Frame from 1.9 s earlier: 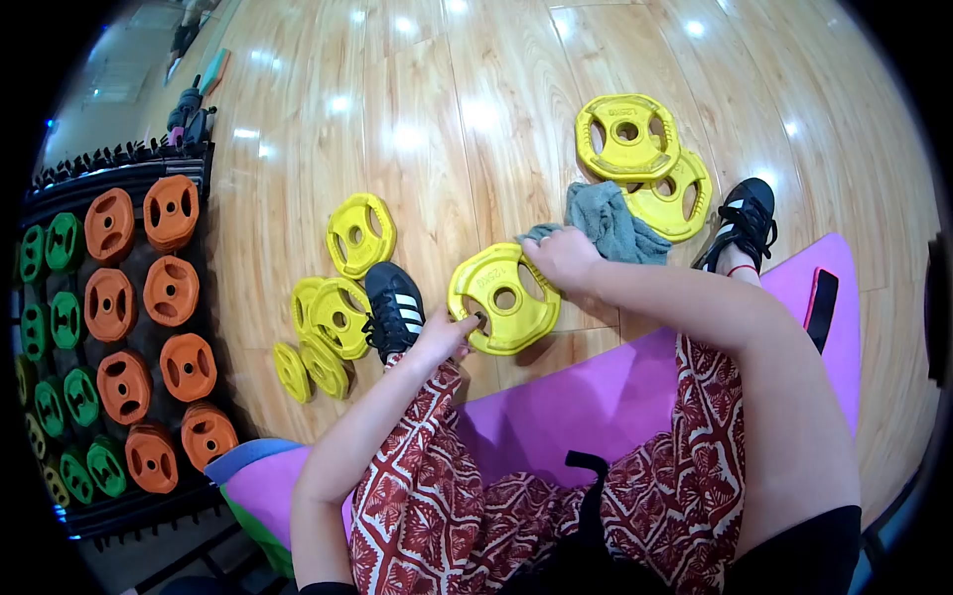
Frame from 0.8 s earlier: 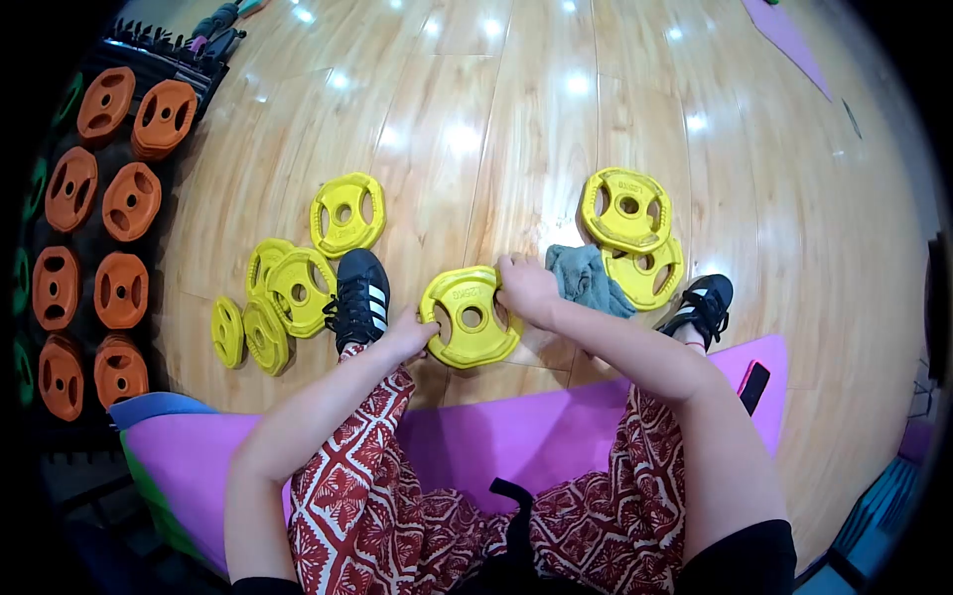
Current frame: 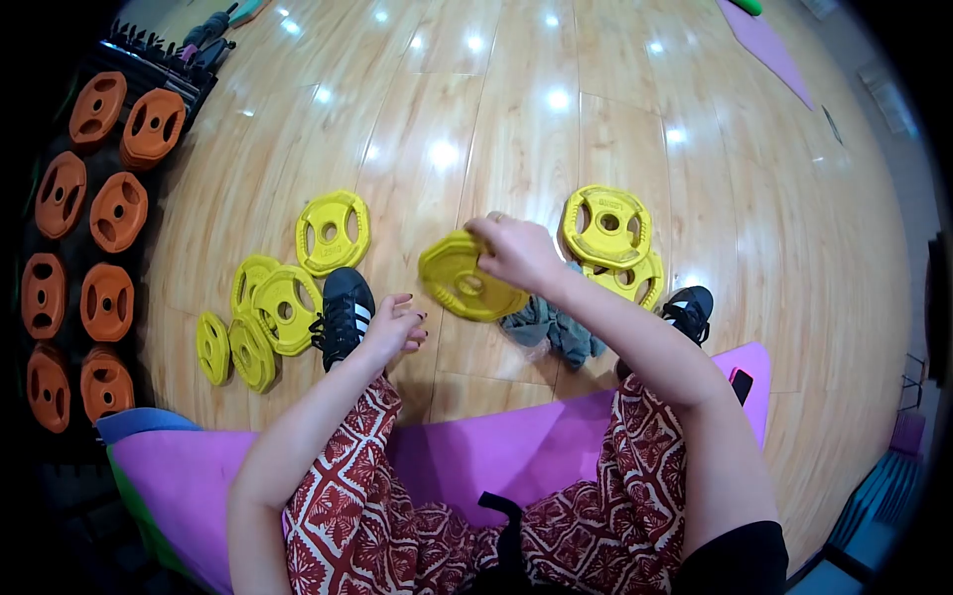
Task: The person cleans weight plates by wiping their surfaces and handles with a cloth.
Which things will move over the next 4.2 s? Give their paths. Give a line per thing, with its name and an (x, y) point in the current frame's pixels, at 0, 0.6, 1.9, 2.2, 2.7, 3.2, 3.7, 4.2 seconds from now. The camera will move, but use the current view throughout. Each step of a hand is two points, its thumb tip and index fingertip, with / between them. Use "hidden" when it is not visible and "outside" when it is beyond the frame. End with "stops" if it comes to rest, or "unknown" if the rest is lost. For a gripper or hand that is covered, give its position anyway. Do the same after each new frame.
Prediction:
yellow weight plate: (471, 280) (585, 209) stops
yellow weight plate: (331, 232) (331, 232) (330, 233) (330, 232) (392, 243) (430, 305) (466, 332) (481, 336)
gray-green cloth: (554, 323) (554, 323) (554, 323) (554, 323) (554, 323) (554, 323) (554, 323) (554, 296)
left hand: (416, 313)/(407, 297) (418, 320)/(415, 305) (383, 247)/(359, 229) (376, 249)/(352, 233) (410, 297)/(398, 278) (457, 346)/(461, 334) (429, 306)/(418, 294) (442, 342)/(431, 335)
right hand: (488, 256)/(475, 227) (618, 208)/(627, 207) (464, 317)/(452, 299) (488, 305)/(476, 290) (493, 296)/(477, 276) (494, 334)/(470, 313) (515, 367)/(499, 350) (539, 331)/(531, 312)

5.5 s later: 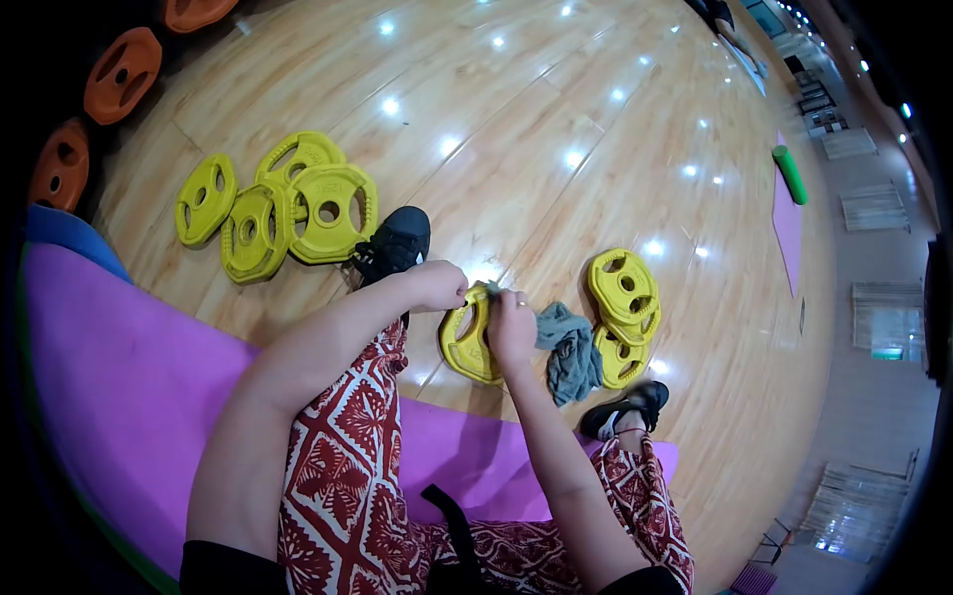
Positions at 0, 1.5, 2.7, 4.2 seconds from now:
right hand: (497, 303)/(501, 300) (502, 334)/(513, 334) (482, 346)/(490, 345) (460, 367)/(468, 366)

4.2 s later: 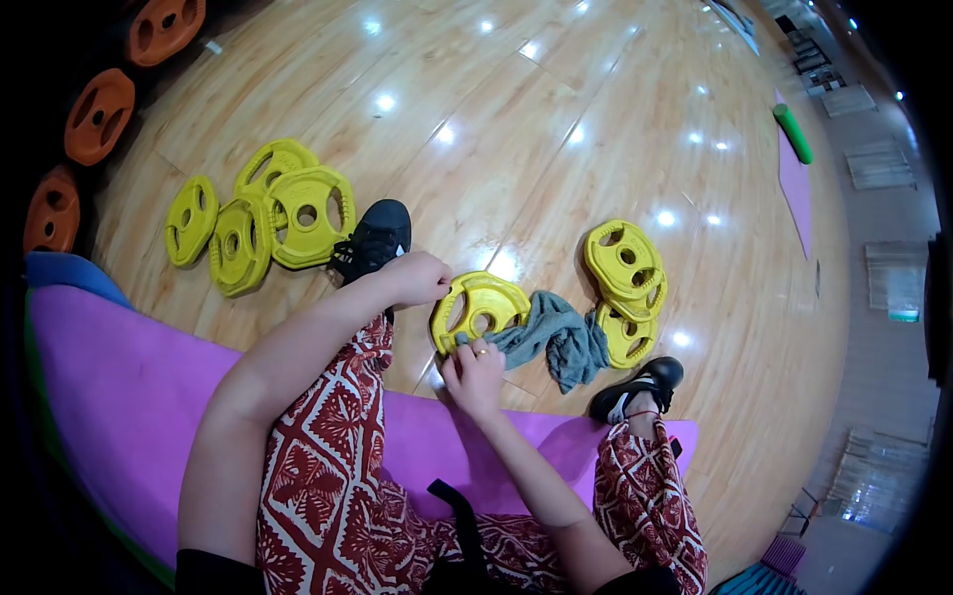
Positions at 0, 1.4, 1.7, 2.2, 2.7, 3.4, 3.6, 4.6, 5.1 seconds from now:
yellow weight plate: (482, 321) (481, 322) (482, 321) (480, 324) (541, 342) (566, 363) (548, 361) (530, 342) (541, 338)
gray-green cloth: (557, 336) (557, 334) (555, 338) (588, 332) (610, 342) (624, 353) (623, 352) (611, 349) (601, 349)
left hand: (445, 291)/(438, 290) (444, 291)/(435, 290) (444, 288)/(437, 287) (458, 316)/(430, 303) (542, 337)/(519, 335) (572, 371)/(563, 363) (557, 360)/(552, 354) (524, 366)/(525, 349) (529, 370)/(531, 353)
right hand: (452, 359)/(460, 357) (473, 362)/(478, 351) (475, 382)/(470, 368) (554, 381)/(547, 362) (589, 297)/(584, 291) (586, 318)/(583, 311) (580, 345)/(573, 331) (551, 373)/(547, 329) (567, 333)/(585, 277)

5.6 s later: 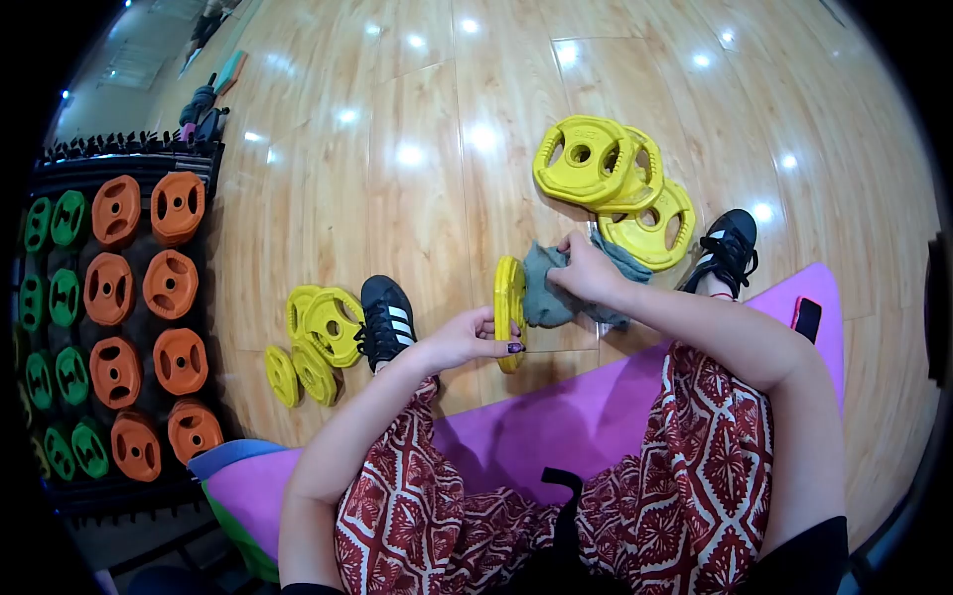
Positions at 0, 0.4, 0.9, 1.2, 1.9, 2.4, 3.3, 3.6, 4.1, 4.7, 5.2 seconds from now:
yellow weight plate: (511, 312) (509, 312) (502, 318) (497, 317) (491, 318) (482, 317) (494, 316) stops
left hand: (512, 349)/(516, 329) (510, 349)/(515, 328) (507, 349)/(513, 329) (501, 350)/(511, 330) (488, 354)/(502, 330) (468, 351)/(481, 318) (489, 354)/(463, 273) stops
right hand: (553, 276)/(566, 248) (550, 277)/(550, 283) (510, 311)/(490, 285) (509, 319)/(491, 282) (502, 355)/(477, 313) (499, 343)/(463, 323) (526, 322)/(497, 308) (528, 327)/(500, 308) (528, 353)/(492, 321) (536, 338)/(495, 326) (542, 342)/(492, 315)

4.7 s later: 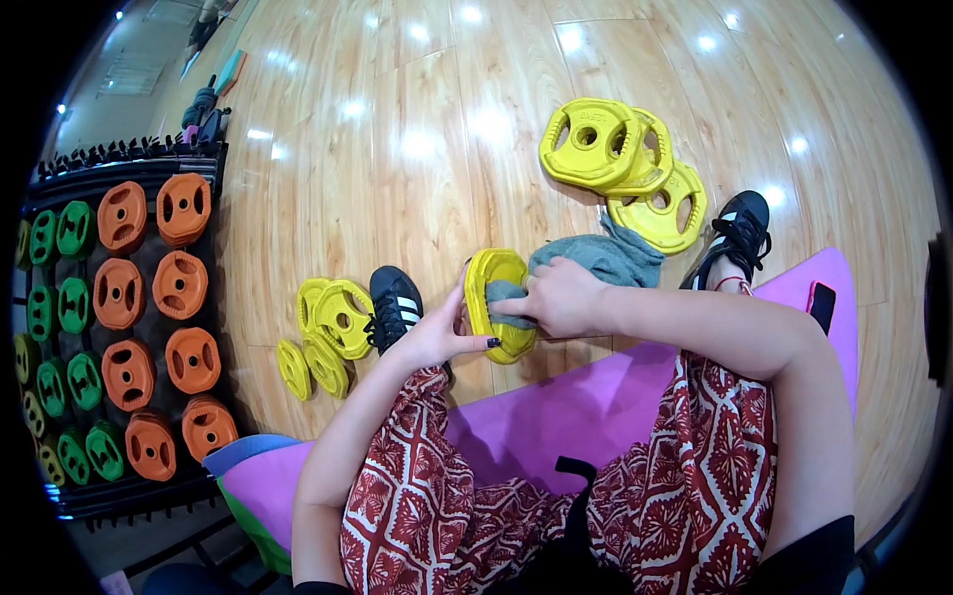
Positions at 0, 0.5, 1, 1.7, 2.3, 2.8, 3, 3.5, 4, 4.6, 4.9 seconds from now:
right hand: (546, 327)/(505, 315) (553, 330)/(501, 304) (528, 336)/(489, 327) (524, 333)/(527, 312) (508, 307)/(516, 299) (519, 295)/(511, 270) (523, 300)/(510, 265) (525, 344)/(498, 304) (523, 329)/(503, 279) (529, 340)/(489, 323) (548, 323)/(507, 302)

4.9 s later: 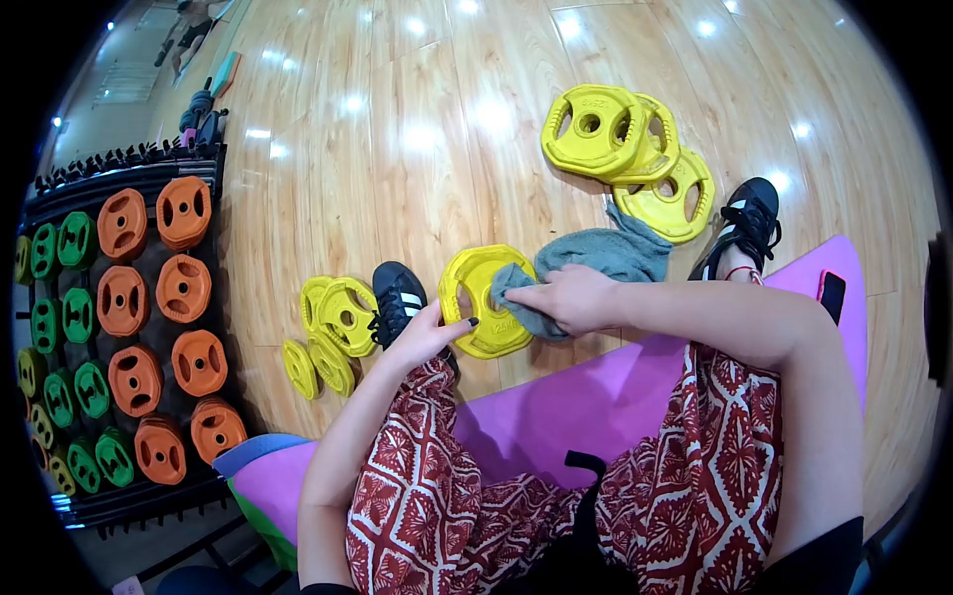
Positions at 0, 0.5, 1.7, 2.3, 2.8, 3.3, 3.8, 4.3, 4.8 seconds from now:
yellow weight plate: (490, 300) (497, 302) (499, 302) (506, 294) (513, 303) (514, 307) (498, 291) stops
gray-green cloth: (593, 260) (594, 262) (598, 263) (600, 252) (608, 249) (614, 250) (617, 245) (605, 246) (609, 247)
left hand: (471, 323)/(469, 298) (493, 330)/(488, 313) (490, 318)/(494, 303) (510, 331)/(514, 311) (514, 358)/(520, 336) (501, 357)/(509, 344) (477, 330)/(486, 314) (473, 343)/(475, 329) (485, 335)/(486, 314)
right hand: (555, 316)/(512, 296) (528, 313)/(524, 270) (546, 316)/(517, 302) (510, 289)/(483, 270) (512, 262)/(506, 247) (525, 295)/(515, 272) (523, 293)/(501, 250) (547, 263)/(510, 237) (517, 293)/(475, 270)

